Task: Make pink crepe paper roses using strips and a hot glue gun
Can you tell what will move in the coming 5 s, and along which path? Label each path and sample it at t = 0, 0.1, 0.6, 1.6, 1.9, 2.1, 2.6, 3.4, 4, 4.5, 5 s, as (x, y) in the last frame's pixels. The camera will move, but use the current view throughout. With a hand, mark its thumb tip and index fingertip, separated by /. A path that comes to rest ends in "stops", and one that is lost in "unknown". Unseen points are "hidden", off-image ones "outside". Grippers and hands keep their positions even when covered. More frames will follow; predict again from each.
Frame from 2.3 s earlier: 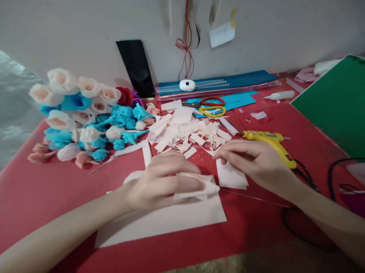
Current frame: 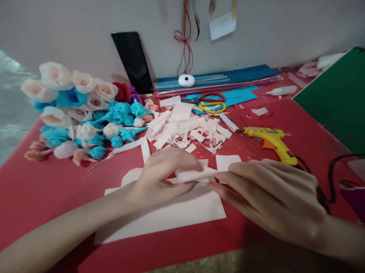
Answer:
pale pink crepe paper rosebud on a wire stem: (196, 175) (195, 172) (196, 171) (200, 179) (200, 185) (200, 185) (200, 182) (201, 188) (203, 189) (203, 187) (201, 183)
left hand: (199, 178)/(204, 171) (198, 175)/(202, 169) (200, 175)/(201, 168) (197, 184)/(203, 181) (194, 190)/(202, 193) (194, 189)/(201, 191) (194, 188)/(200, 188) (199, 193)/(206, 192) (204, 191)/(206, 184) (204, 189)/(207, 182) (204, 189)/(205, 181)
right hand: (225, 182)/(225, 181) (222, 180)/(223, 177) (219, 177)/(221, 173) (232, 156)/(220, 155) (221, 185)/(217, 187) (226, 182)/(224, 185) (251, 152)/(247, 153) (225, 187)/(220, 187) (222, 179)/(221, 179) (230, 152)/(226, 153) (217, 171)/(208, 166)

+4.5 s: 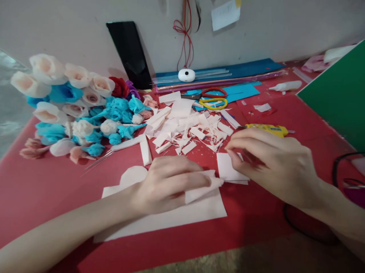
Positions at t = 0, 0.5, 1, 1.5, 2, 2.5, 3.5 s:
pale pink crepe paper rosebud on a wire stem: (204, 187) (202, 182) (199, 180) (200, 183) (201, 181) stops
left hand: (205, 189)/(208, 182) (204, 188)/(206, 179) (203, 188)/(205, 174) (201, 186)/(207, 176) (201, 185)/(206, 178) stops
right hand: (233, 149)/(228, 150) (218, 169)/(208, 164) (211, 176)/(208, 182) (212, 176)/(215, 188) (212, 176)/(213, 186) (213, 176)/(217, 186) (283, 143)/(289, 140)

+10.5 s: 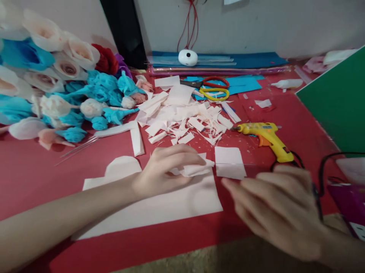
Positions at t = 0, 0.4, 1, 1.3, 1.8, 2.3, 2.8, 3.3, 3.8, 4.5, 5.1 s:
pale pink crepe paper rosebud on a wire stem: (197, 168) (197, 168) (197, 167) (198, 167) (198, 166) (197, 173) (197, 165) (196, 160) (197, 160) (197, 160) (199, 164)
left hand: (199, 175)/(206, 165) (198, 177)/(205, 164) (200, 172)/(206, 166) (198, 171)/(205, 165) (197, 171)/(204, 165) (197, 180)/(210, 174) (201, 177)/(209, 147) (203, 173)/(201, 160) (200, 171)/(201, 159) (196, 165)/(200, 158) (193, 157)/(207, 159)

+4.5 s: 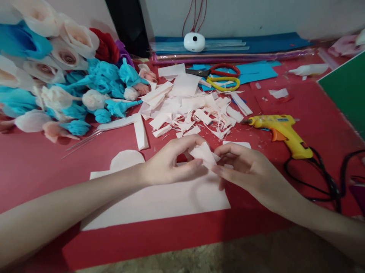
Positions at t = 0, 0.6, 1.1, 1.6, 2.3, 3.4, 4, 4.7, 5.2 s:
pale pink crepe paper rosebud on a wire stem: (204, 155) (207, 160) (205, 165) (206, 159) (206, 156) (205, 157) (204, 157) (203, 157) (204, 153)
left hand: (203, 161)/(208, 153) (201, 152)/(216, 155) (203, 152)/(215, 158) (210, 173)/(215, 154) (208, 167)/(211, 151) (208, 168)/(212, 153) (208, 170)/(212, 155) (207, 169)/(212, 155) (207, 161)/(212, 153)
right hand: (211, 168)/(212, 163) (224, 167)/(223, 161) (224, 168)/(217, 159) (224, 161)/(221, 159) (223, 162)/(222, 142) (219, 167)/(220, 150) (220, 168)/(221, 161) (216, 170)/(218, 159) (295, 131)/(303, 106)

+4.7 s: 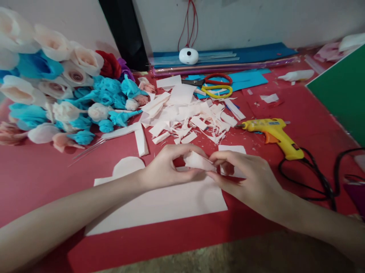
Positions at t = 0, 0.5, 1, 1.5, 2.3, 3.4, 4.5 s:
pale pink crepe paper rosebud on a wire stem: (198, 161) (199, 157) stops
yellow hot glue gun: (273, 129) (273, 129) (268, 136) (264, 144) (264, 141) (279, 141) (284, 142)
left hand: (202, 172)/(206, 159) (201, 165)/(206, 157) (201, 162)/(205, 155) (198, 161)/(204, 152) (200, 165)/(202, 153) (199, 163)/(204, 149) (199, 166)/(206, 142)
right hand: (210, 173)/(212, 163) (282, 134)/(287, 111) unknown

